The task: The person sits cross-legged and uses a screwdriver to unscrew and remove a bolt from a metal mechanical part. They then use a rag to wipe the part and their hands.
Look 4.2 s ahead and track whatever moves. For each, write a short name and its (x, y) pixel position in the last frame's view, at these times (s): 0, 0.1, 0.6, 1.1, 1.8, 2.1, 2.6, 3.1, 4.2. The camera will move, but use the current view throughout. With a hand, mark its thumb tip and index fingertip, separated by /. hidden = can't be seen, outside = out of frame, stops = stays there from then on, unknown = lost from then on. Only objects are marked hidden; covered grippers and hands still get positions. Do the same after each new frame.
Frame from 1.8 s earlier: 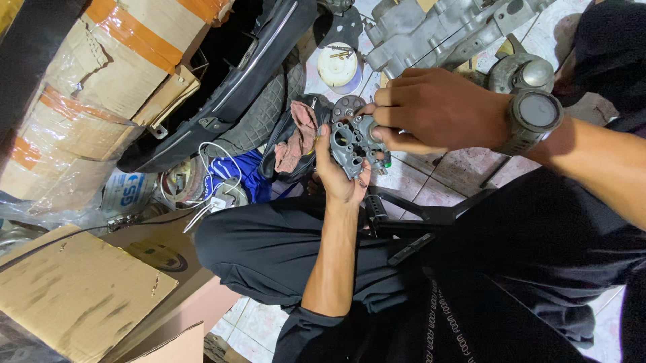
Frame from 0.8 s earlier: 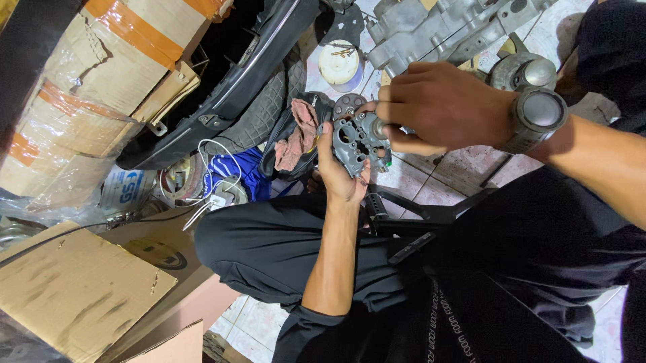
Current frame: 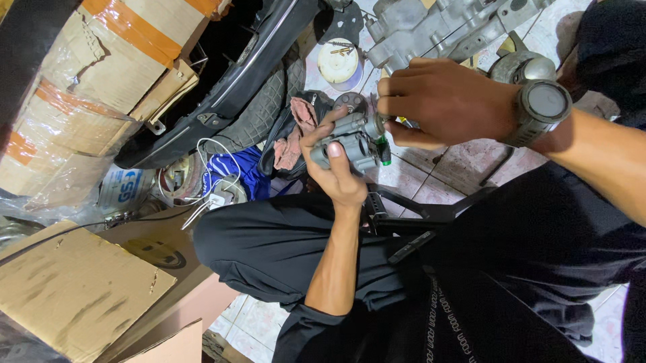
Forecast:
gray metal carburetor: (349, 141) (349, 142) (348, 141) (348, 139) (342, 137) (311, 134) (316, 132) (319, 129) (356, 129)
yellow and black screwdriver: hidden hidden (411, 125) (411, 125) (411, 125) (406, 115) (404, 111) (410, 88) (517, 54)
left hand: (335, 146)/(331, 133) (337, 147)/(331, 134) (328, 145)/(327, 132) (324, 145)/(329, 131) (307, 139)/(325, 120) (271, 128)/(293, 112) (276, 126)/(301, 105) (281, 126)/(315, 97) (325, 110)/(367, 98)
right hand: (385, 130)/(394, 114) (385, 132)/(393, 116) (385, 130)/(394, 114) (384, 128)/(393, 113) (382, 108)/(399, 103) (401, 120)/(411, 114) (405, 119)/(406, 114) (429, 86)/(432, 43) (522, 29)/outside

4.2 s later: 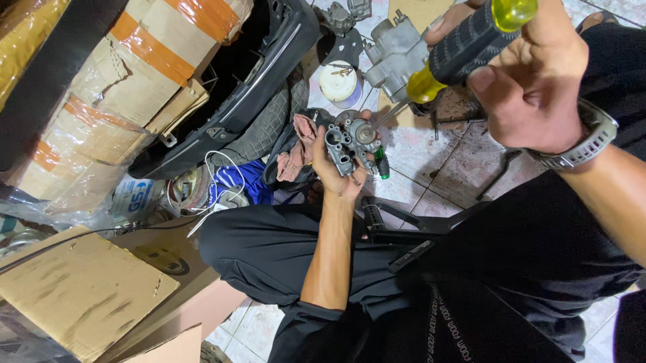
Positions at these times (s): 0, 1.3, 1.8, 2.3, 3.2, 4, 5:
gray metal carburetor: (350, 144) (365, 144) (367, 143) (366, 144) (365, 144) (368, 144) (364, 139)
yellow and black screwdriver: (424, 86) (406, 101) (391, 96) (386, 93) (382, 111) (380, 107) (357, 110)
left hand: (322, 127)/(361, 117) (343, 121)/(371, 117) (344, 121)/(375, 116) (344, 122)/(375, 119) (342, 121)/(380, 114) (346, 122)/(377, 120) (342, 119)/(369, 121)
right hand: (476, 61)/(471, 17) (415, 107)/(403, 41) (389, 122)/(390, 103) (382, 119)/(362, 86) (382, 127)/(379, 121) (380, 122)/(373, 109) (383, 122)/(367, 113)

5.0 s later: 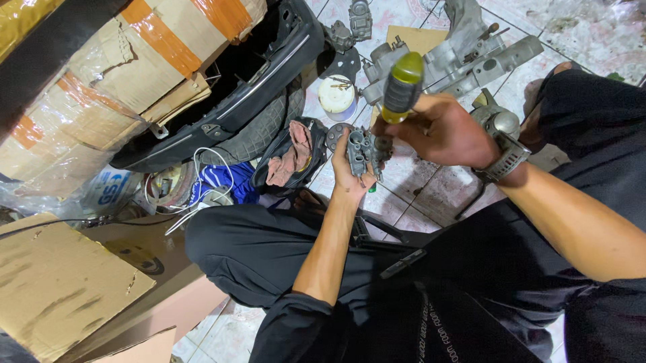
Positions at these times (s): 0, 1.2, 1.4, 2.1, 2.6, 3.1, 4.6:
yellow and black screwdriver: (393, 113) (413, 102) (417, 96) (408, 102) (413, 97) stops
right hand: (391, 133)/(378, 123) (394, 120)/(394, 111) (391, 122)/(395, 114) (394, 117)/(391, 113) (395, 118)/(388, 90) (419, 105)/(401, 81) (412, 114)/(399, 101)

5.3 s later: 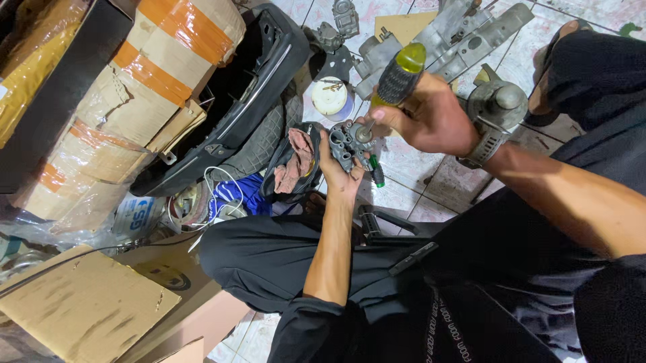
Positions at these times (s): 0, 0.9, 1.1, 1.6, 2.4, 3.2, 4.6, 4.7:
gray metal carburetor: (350, 144) (352, 143) (354, 144) (356, 144) (356, 145) (356, 145) (313, 147) (310, 148)
yellow and black screwdriver: (384, 100) (386, 105) (395, 107) (395, 113) (405, 110) (401, 107) (375, 78) (372, 78)
left hand: (323, 132)/(349, 125) (327, 129)/(356, 123) (330, 131)/(356, 125) (334, 132)/(357, 131) (334, 135)/(353, 131) (335, 136)/(351, 129) (289, 147)/(314, 137) (286, 147)/(304, 134)
right hand: (374, 114)/(376, 105) (390, 95)/(398, 47) (391, 77)/(396, 80) (381, 88)/(378, 108) (400, 67)/(401, 98) (401, 79)/(388, 80) (403, 51)/(390, 61) (396, 66)/(387, 63)

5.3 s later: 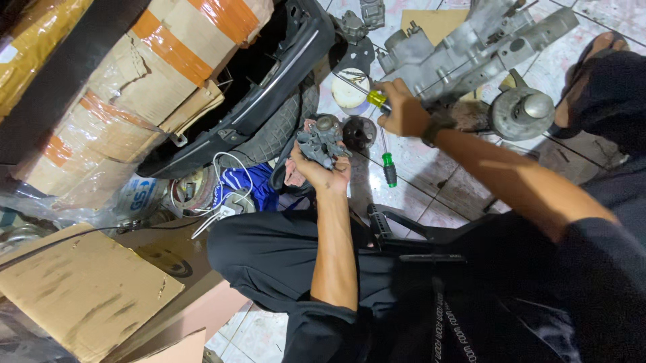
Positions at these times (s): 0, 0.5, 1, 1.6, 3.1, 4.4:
gray metal carburetor: (322, 141) (319, 138) (320, 137) (321, 136) (389, 136) (393, 144)
yellow and black screwdriver: (376, 98) (359, 89) (373, 71) (368, 73) (454, 89) (427, 134)
small metal screw: hidden hidden hidden (357, 81) (418, 113) hidden
left hand: (294, 137)/(310, 129) (288, 137)/(310, 129) (289, 135)/(318, 117) (290, 132)/(315, 117) (401, 148)/(384, 120) (411, 153)/(390, 131)
right hand: (383, 118)/(375, 88) (361, 106)/(363, 86) (359, 81)/(379, 68) (360, 83)/(374, 70) (430, 115)/(421, 108) (418, 144)/(418, 137)

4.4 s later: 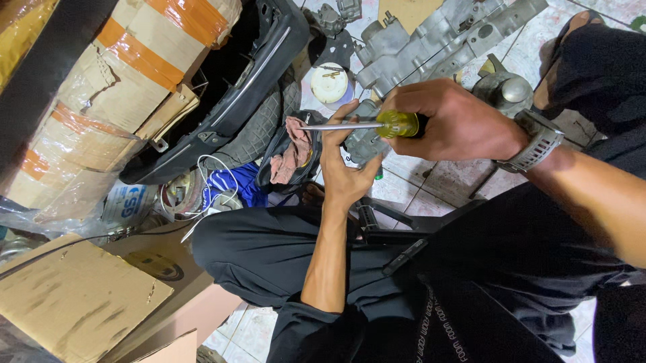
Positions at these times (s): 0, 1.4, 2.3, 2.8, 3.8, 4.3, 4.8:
gray metal carburetor: (363, 136) (369, 135) (367, 135) (368, 134) (368, 134) (379, 129) (380, 125)
yellow and black screwdriver: (394, 124) (389, 122) (390, 118) (389, 115) (387, 120) (401, 42) (436, 48)
left hand: (382, 145)/(358, 124) (384, 142)/(365, 117) (382, 141)/(365, 117) (380, 145)/(363, 119) (382, 145)/(364, 117) (385, 144)/(372, 117) (389, 140)/(369, 118)
right hand: (385, 135)/(384, 128) (391, 135)/(399, 127) (390, 136)/(405, 127) (388, 137)/(400, 128) (385, 137)/(397, 124) (410, 81)/(431, 26) (479, 7)/(443, 10)

